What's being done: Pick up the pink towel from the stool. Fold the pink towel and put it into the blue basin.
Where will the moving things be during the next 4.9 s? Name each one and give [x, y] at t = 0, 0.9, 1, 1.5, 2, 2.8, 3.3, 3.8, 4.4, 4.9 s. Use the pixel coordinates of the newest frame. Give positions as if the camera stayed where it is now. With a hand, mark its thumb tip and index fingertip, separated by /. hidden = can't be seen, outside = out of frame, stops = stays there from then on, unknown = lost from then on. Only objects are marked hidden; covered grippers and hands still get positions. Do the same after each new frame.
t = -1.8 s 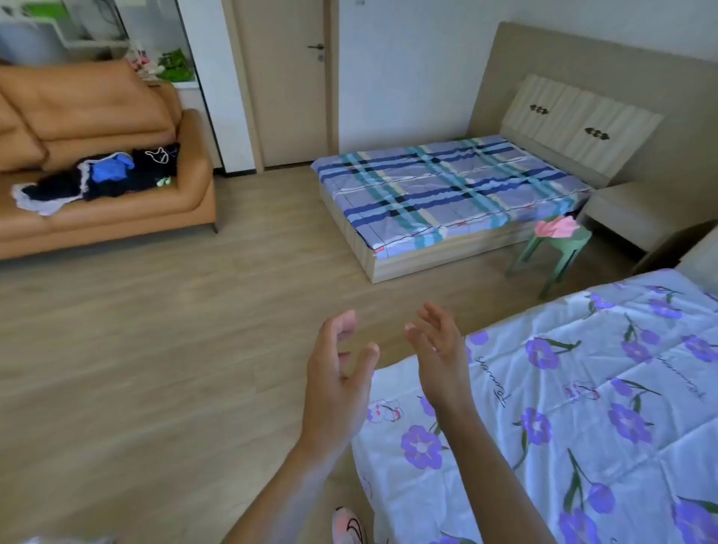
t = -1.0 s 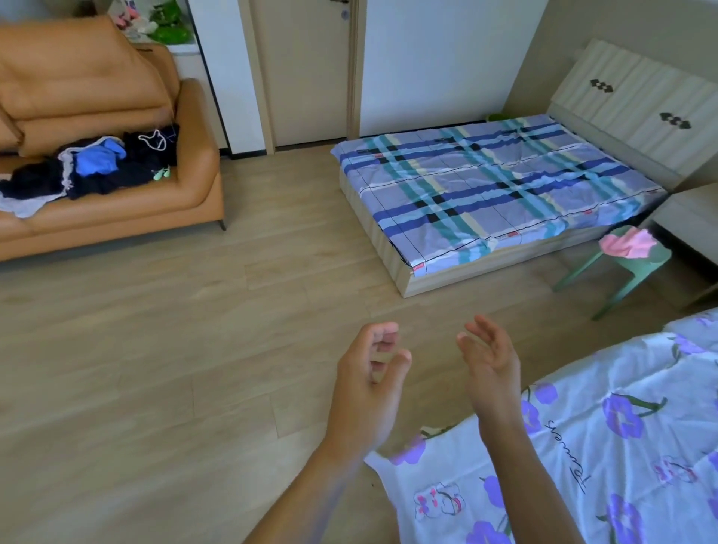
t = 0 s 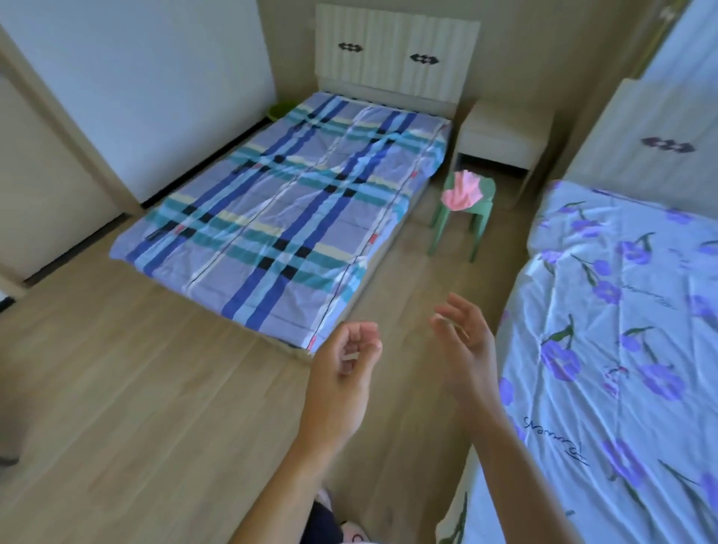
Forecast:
pink towel: [461, 191] [461, 191] [461, 191] [461, 191] [461, 191] [469, 187] [517, 150] [594, 125] [626, 139] [541, 250]
left hand: [378, 342]/[384, 333] [457, 137]/[460, 138] [468, 130]/[471, 131] [493, 122]/[492, 122] [484, 160]/[482, 164] [479, 184]/[471, 188] [517, 137]/[515, 144] [595, 118]/[602, 113] [653, 136]/[658, 116] [579, 234]/[580, 266]
right hand: [435, 316]/[445, 296] [491, 153]/[501, 150] [501, 145]/[510, 142] [519, 113]/[522, 118] [508, 134]/[511, 137] [493, 158]/[498, 163] [531, 133]/[537, 143] [598, 134]/[615, 136] [620, 184]/[638, 190] [487, 271]/[482, 299]

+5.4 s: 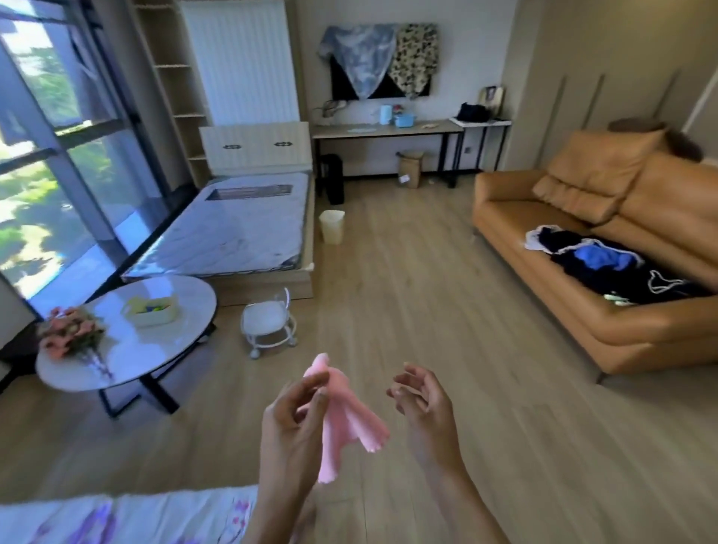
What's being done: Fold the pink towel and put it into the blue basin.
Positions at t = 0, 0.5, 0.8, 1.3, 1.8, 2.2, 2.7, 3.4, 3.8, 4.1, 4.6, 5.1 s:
pink towel: [341, 417] [355, 280] [359, 232] [375, 191] [389, 160] [394, 136] [394, 123] [394, 109] [394, 106] [396, 100] [396, 100] [390, 110]
left hand: [324, 394]/[336, 376] [345, 255]/[354, 248] [348, 209]/[355, 206] [367, 174]/[372, 169] [385, 144]/[389, 143] [390, 123]/[393, 123] [390, 111]/[392, 112] [392, 99]/[393, 100] [391, 98]/[393, 97] [393, 92]/[395, 93] [394, 91]/[396, 93] [385, 103]/[385, 103]
right hand: [392, 391]/[398, 369] [394, 262]/[399, 253] [397, 226]/[400, 217] [393, 181]/[399, 178] [408, 156]/[410, 152] [412, 132]/[413, 129] [408, 117]/[410, 117] [405, 105]/[406, 104] [402, 97]/[402, 100] [403, 93]/[403, 94] [398, 96]/[397, 95] [390, 103]/[389, 101]

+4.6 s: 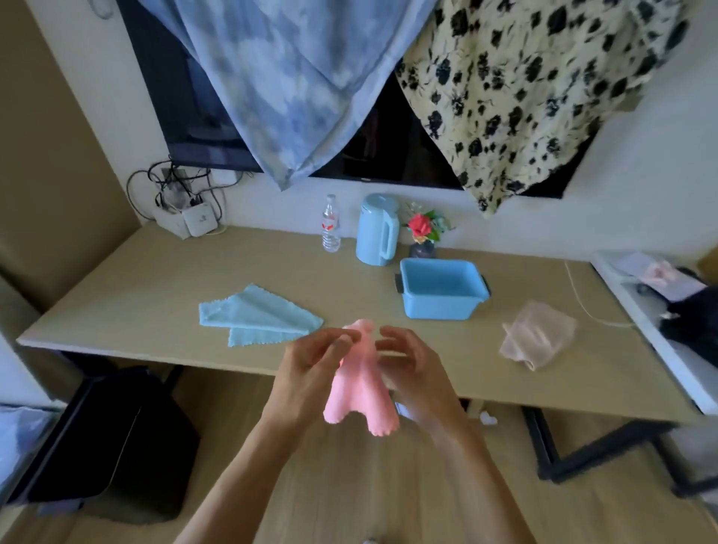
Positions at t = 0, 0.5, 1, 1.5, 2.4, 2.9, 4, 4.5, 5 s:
pink towel: [361, 381] [355, 290] [327, 267] [315, 244] [321, 218] [323, 226] [326, 239] [329, 256] [327, 308]
light blue towel: [257, 316] [257, 316] [247, 313] [207, 303] stops
left hand: [343, 338]/[362, 342] [336, 265]/[337, 262] [295, 330]/[287, 317] [302, 242]/[304, 247] [329, 198]/[329, 200] [325, 202]/[319, 196] [296, 201]/[292, 205] [282, 264]/[288, 262] [289, 304]/[286, 304]
right hand: [374, 360]/[375, 332] [359, 279]/[357, 267] [338, 262]/[337, 254] [324, 240]/[327, 240] [338, 220]/[344, 192] [336, 217]/[346, 221] [384, 229]/[380, 233] [373, 277]/[367, 276] [375, 322]/[373, 323]

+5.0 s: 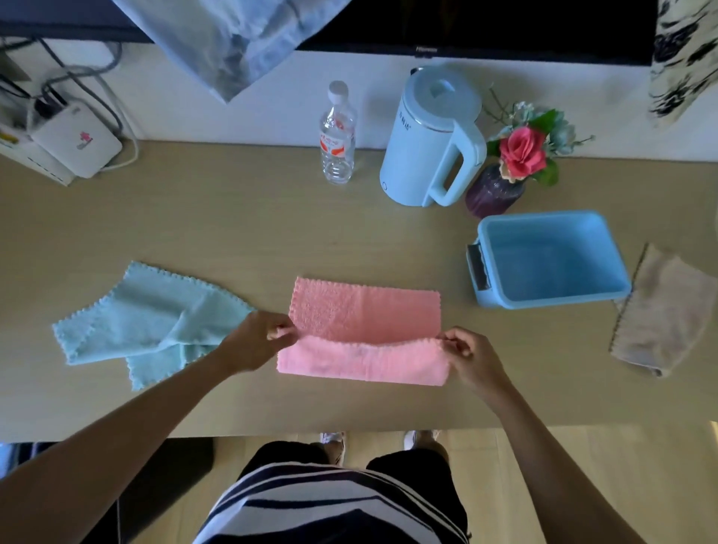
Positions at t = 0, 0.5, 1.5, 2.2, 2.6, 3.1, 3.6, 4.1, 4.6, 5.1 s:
pink towel: [363, 333] [365, 323] [370, 307] [363, 316] [366, 322] [372, 337] [371, 332] [370, 331] [372, 329] [379, 335]
left hand: [298, 334]/[294, 342] [302, 288]/[296, 300] [362, 333]/[349, 289] [365, 366]/[371, 322] [360, 401]/[368, 354] [351, 333]/[343, 353] [342, 327]/[340, 332] [333, 320]/[335, 302] [360, 347]/[357, 305] [377, 330]/[375, 293]
right hand: [443, 347]/[441, 352] [433, 302]/[431, 304] [407, 349]/[413, 316] [407, 380]/[391, 364] [382, 368]/[385, 368] [391, 346]/[390, 338] [399, 307]/[400, 320] [398, 306]/[417, 291] [370, 354]/[388, 317] [394, 362]/[423, 327]

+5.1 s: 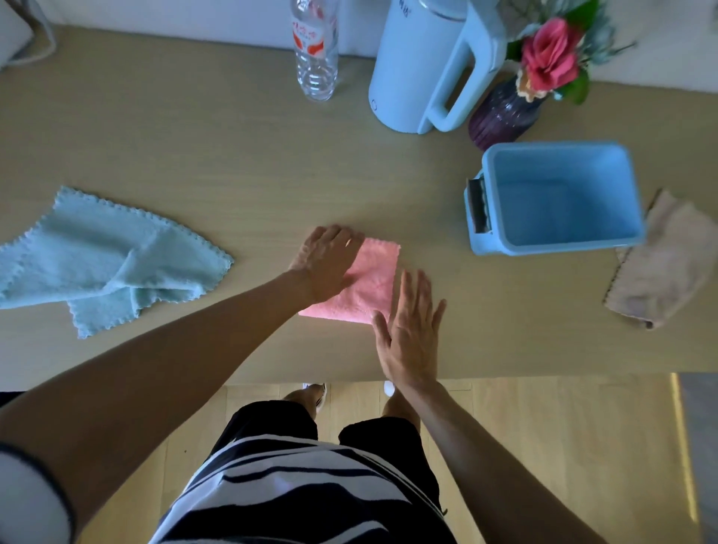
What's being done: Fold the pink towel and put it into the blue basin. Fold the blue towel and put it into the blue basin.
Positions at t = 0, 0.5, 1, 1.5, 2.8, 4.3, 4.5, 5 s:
pink towel: [361, 280] [377, 248] [592, 181] [603, 188] [527, 212] [537, 212] stops
light blue towel: [107, 260] [107, 260] [107, 260] [107, 260] [107, 260] [107, 260] [134, 254] [236, 255]
left hand: [359, 275]/[358, 234] [383, 253]/[375, 235] [597, 167]/[561, 118] [598, 211]/[580, 149] [539, 240]/[521, 201] [259, 295]/[242, 272] [231, 309]/[210, 284] [229, 249]/[227, 246]
right hand: [376, 310]/[410, 273] [412, 282]/[466, 247] [629, 205]/[679, 148] [649, 206]/[636, 164] [562, 212]/[545, 199] [301, 244]/[321, 189] [291, 262]/[310, 205] [275, 273]/[273, 175]

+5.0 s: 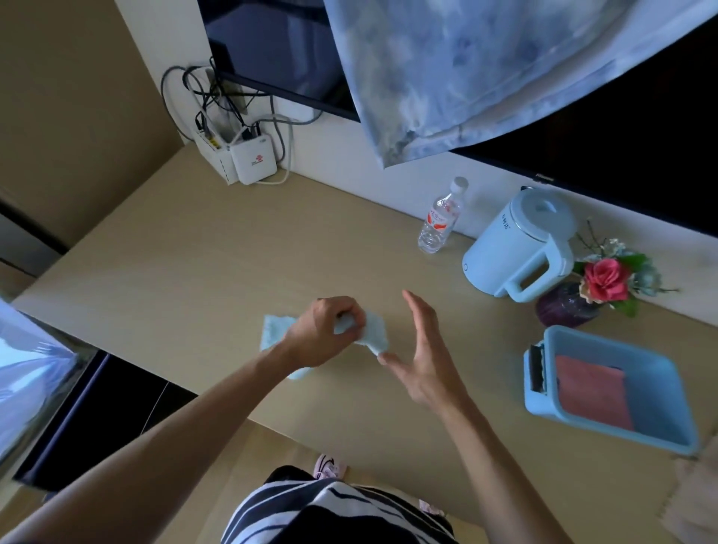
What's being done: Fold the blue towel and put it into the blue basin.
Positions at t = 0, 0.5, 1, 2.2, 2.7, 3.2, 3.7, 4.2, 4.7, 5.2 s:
light blue towel: [325, 335] [397, 348] [425, 299] [370, 377] [368, 375] [366, 372] [368, 367] [381, 372] [382, 363] [385, 377]
left hand: [357, 327]/[358, 325] [387, 319]/[395, 303] [356, 250]/[356, 242] [322, 356]/[319, 358] [325, 323]/[314, 329] [324, 315]/[326, 303] [371, 378]/[360, 336] [372, 385]/[388, 358] [351, 437]/[378, 388] [370, 378]/[356, 390]
right hand: [381, 354]/[405, 293] [430, 321]/[444, 316] [499, 275]/[526, 284] [442, 398]/[450, 406] [441, 354]/[443, 364] [441, 351]/[452, 340] [401, 397]/[417, 360] [396, 437]/[395, 411] [396, 413]/[397, 406] [406, 398]/[401, 375]

